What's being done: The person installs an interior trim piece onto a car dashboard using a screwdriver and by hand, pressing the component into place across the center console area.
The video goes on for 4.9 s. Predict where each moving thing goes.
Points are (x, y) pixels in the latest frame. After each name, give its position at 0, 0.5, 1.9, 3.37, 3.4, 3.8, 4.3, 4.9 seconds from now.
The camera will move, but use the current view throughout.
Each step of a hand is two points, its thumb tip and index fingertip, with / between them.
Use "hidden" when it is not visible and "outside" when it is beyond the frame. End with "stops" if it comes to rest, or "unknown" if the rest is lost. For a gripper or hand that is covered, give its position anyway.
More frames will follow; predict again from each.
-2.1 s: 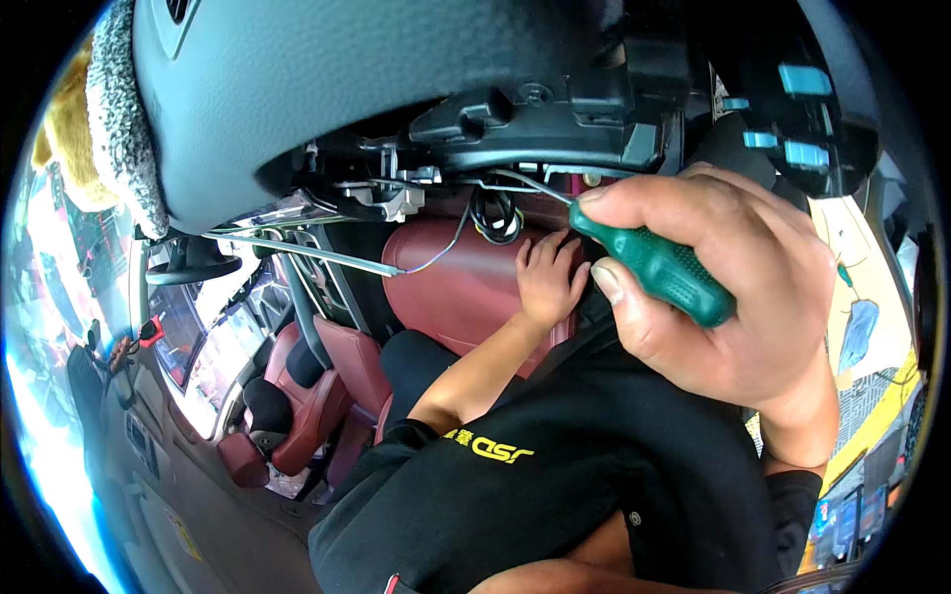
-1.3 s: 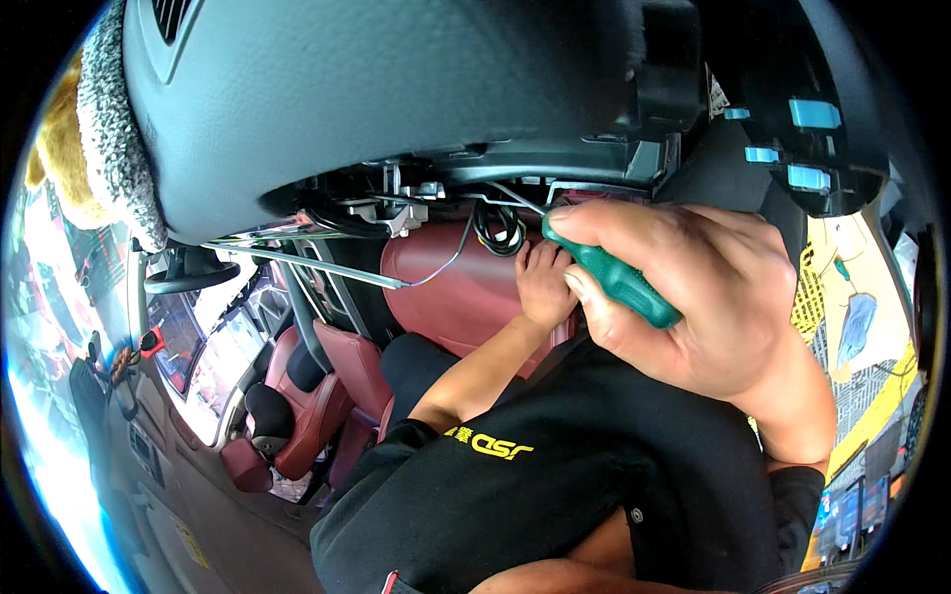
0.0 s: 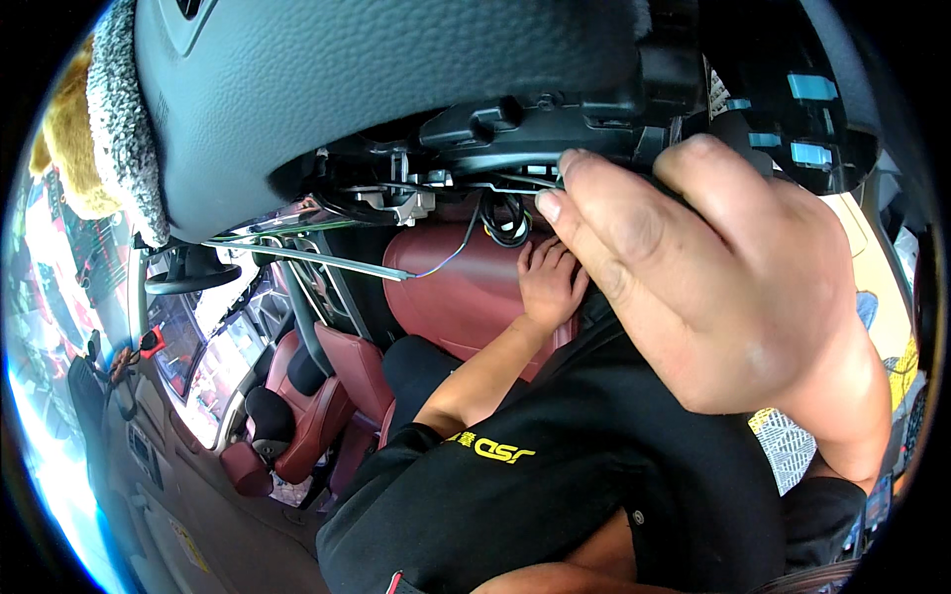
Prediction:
green-handled screwdriver: (553, 181) (601, 186) (579, 174) (612, 189) (608, 190) (579, 187) (542, 195) (515, 188)
left hand: (586, 269)/(575, 249) (584, 268)/(576, 252) (585, 267)/(579, 254) (479, 303)/(471, 268) (469, 305)/(458, 257) (477, 271)/(462, 222) (477, 272)/(472, 222) (478, 261)/(468, 215)
right hand: (623, 249)/(588, 190) (633, 249)/(590, 183) (654, 237)/(611, 170) (703, 239)/(669, 173) (701, 240)/(667, 171) (681, 243)/(649, 167) (661, 243)/(625, 172) (651, 224)/(614, 159)

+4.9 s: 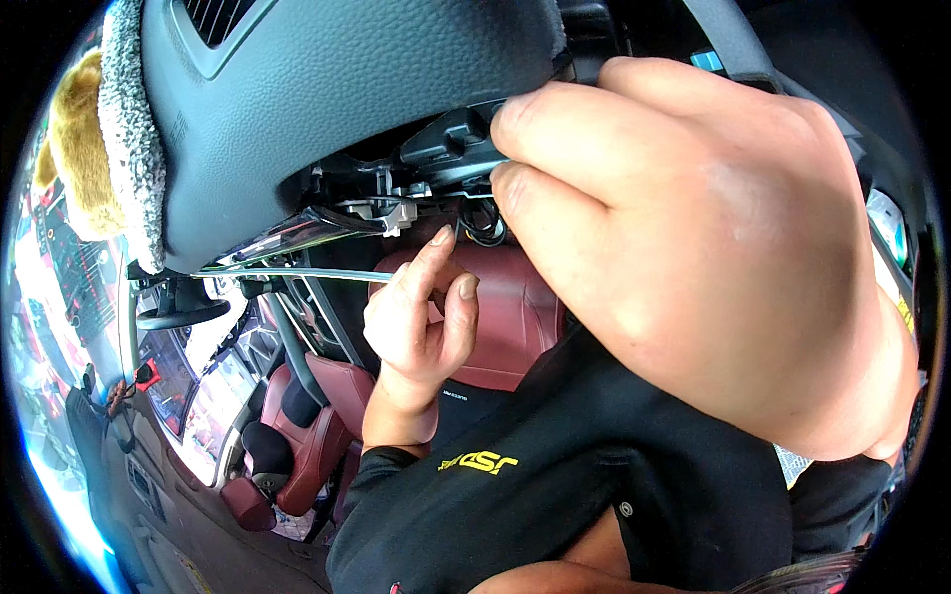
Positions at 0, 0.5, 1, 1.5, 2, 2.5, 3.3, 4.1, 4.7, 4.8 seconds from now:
green-handled screwdriver: (484, 181) (492, 180) (512, 178) (513, 178) (506, 184) (517, 188) (550, 178) (645, 270) (494, 245) (494, 245)
small blue trim clip: hidden hidden hidden hidden hidden (491, 182) (490, 176) (490, 289) (515, 279) (523, 287)
left hand: (460, 267)/(448, 222) (460, 265)/(440, 221) (456, 270)/(435, 219) (497, 247)/(445, 170) (496, 248)/(456, 186) (496, 233)/(463, 187) (482, 211)/(472, 185) (487, 295)/(491, 281) (521, 276)/(522, 264) (521, 292)/(520, 282)
right hand: (603, 198)/(563, 148) (599, 201)/(567, 152) (610, 205)/(584, 158) (621, 203)/(597, 158) (632, 206)/(600, 158) (634, 202)/(603, 161) (643, 193)/(602, 154) (687, 275)/(661, 249) (535, 304)/(518, 276) (541, 306)/(524, 286)

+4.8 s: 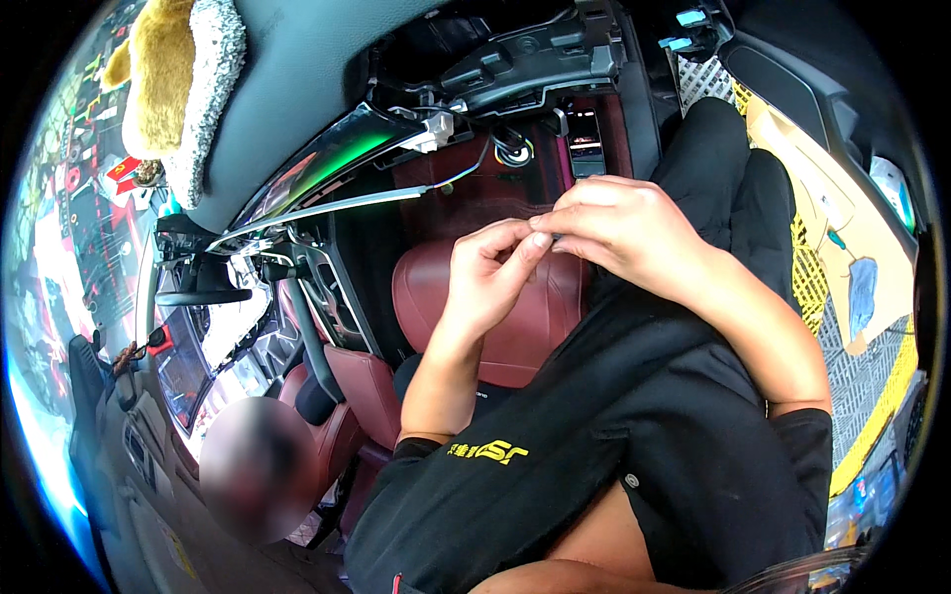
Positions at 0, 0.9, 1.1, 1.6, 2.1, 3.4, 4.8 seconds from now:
long silver trim strip with wire: (312, 211) (312, 211) (312, 211) (312, 211) (312, 211) (291, 216) (299, 223)
small blue trim clip: (547, 235) (427, 110) (426, 116) (426, 118) (426, 121) (436, 99) (436, 99)
left hand: (545, 243)/(544, 238) (443, 148)/(408, 131) (442, 149)/(411, 134) (445, 156)/(410, 136) (445, 159)/(412, 137) (382, 188)/(354, 158) (388, 195)/(392, 168)
right hand: (564, 246)/(548, 223) (451, 79)/(430, 79) (441, 80)/(423, 82) (436, 95)/(425, 91) (439, 113)/(429, 109) (636, 211)/(592, 160) (497, 160)/(479, 130)

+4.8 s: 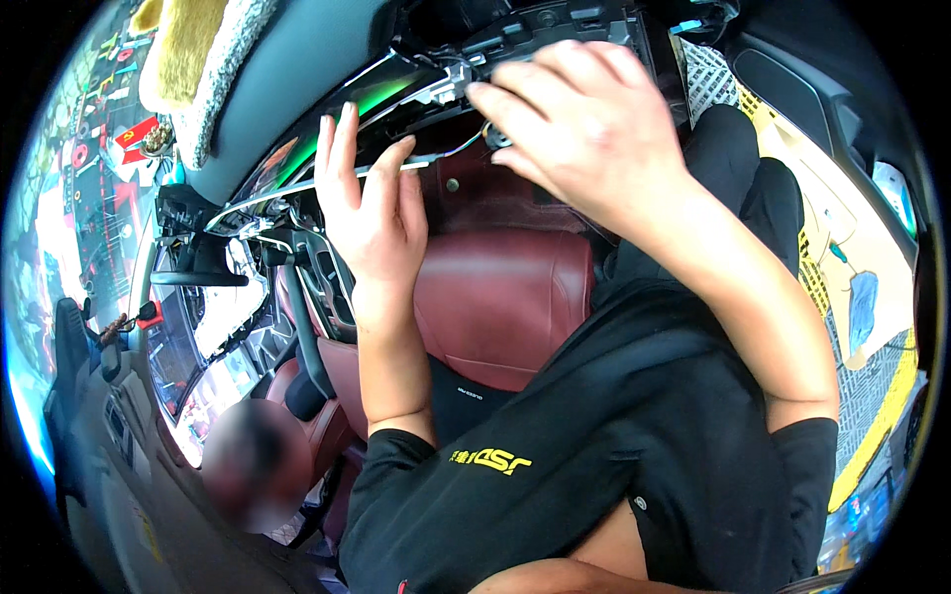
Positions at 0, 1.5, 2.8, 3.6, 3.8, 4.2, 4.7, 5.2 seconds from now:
long silver trim strip with wire: (305, 186) (254, 218) (254, 218) (245, 197) (242, 204) (233, 212) stops
left hand: (400, 166)/(406, 138) (370, 251)/(333, 249) (414, 276)/(407, 269) (416, 251)/(410, 246) (423, 252)/(416, 243) (435, 253)/(431, 244) (444, 256)/(441, 247) (432, 250)/(431, 242)
right hand: (516, 130)/(501, 97) (457, 221)/(428, 197) (255, 407)/(225, 395) (291, 154)/(251, 168) (281, 179)/(249, 186) (258, 196)/(237, 197) (251, 203)/(235, 201) (242, 210)/(236, 207)

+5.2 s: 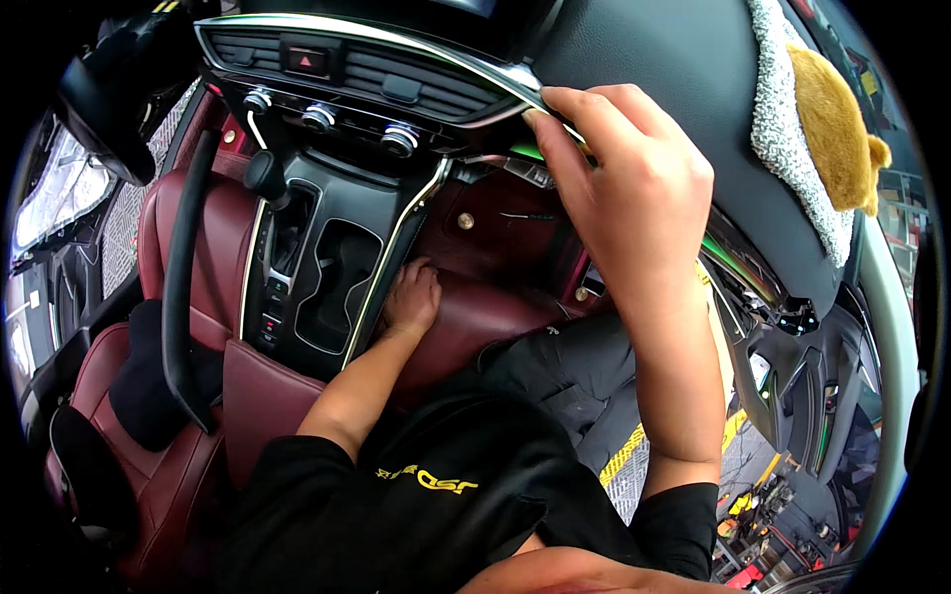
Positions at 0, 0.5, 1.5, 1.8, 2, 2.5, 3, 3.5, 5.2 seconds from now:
long silver trim strip with wire: (523, 92) (485, 113) (556, 101) (537, 83) (518, 84) (437, 77) (404, 75) (378, 78) (378, 85)
left hand: (433, 284)/(431, 274) (387, 119)/(414, 100) (205, 58)/(203, 47) (215, 25)/(206, 22) (220, 27)/(208, 22) (216, 29)/(204, 22) (216, 33)/(205, 20) (216, 33)/(205, 18) (221, 33)/(216, 14)
right hand: (546, 125)/(561, 114) (509, 135)/(532, 124) (575, 138)/(580, 114) (571, 107)/(576, 84) (582, 108)/(582, 83) (610, 116)/(609, 88) (606, 108)/(608, 83) (615, 116)/(603, 78) (603, 128)/(577, 97)

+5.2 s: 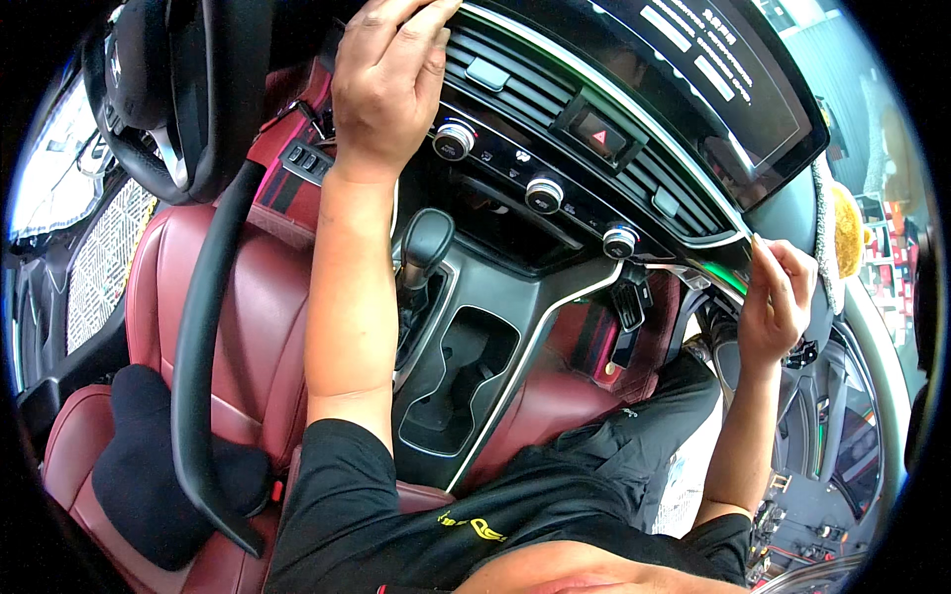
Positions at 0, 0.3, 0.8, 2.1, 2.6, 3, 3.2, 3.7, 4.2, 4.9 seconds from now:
long silver trim strip with wire: (740, 226) (733, 217) (721, 223) (780, 301) (791, 327) (767, 307) (769, 322) (778, 316) (787, 308) (784, 307)
left hand: (437, 23)/outside (434, 22)/outside (404, 22)/outside (705, 223)/(731, 204) (753, 280)/(775, 285) (757, 296)/(784, 305) (767, 314)/(792, 325) (761, 293)/(782, 297) (769, 285)/(787, 289) (766, 282)/(781, 289)
right hand: (756, 254)/(759, 237) (747, 244)/(748, 226) (747, 287)/(755, 262) (801, 345)/(802, 342) (795, 377)/(799, 372) (794, 367)/(793, 355) (791, 368)/(791, 353) (792, 342)/(788, 337) (795, 330)/(790, 330) (795, 328)/(789, 329)

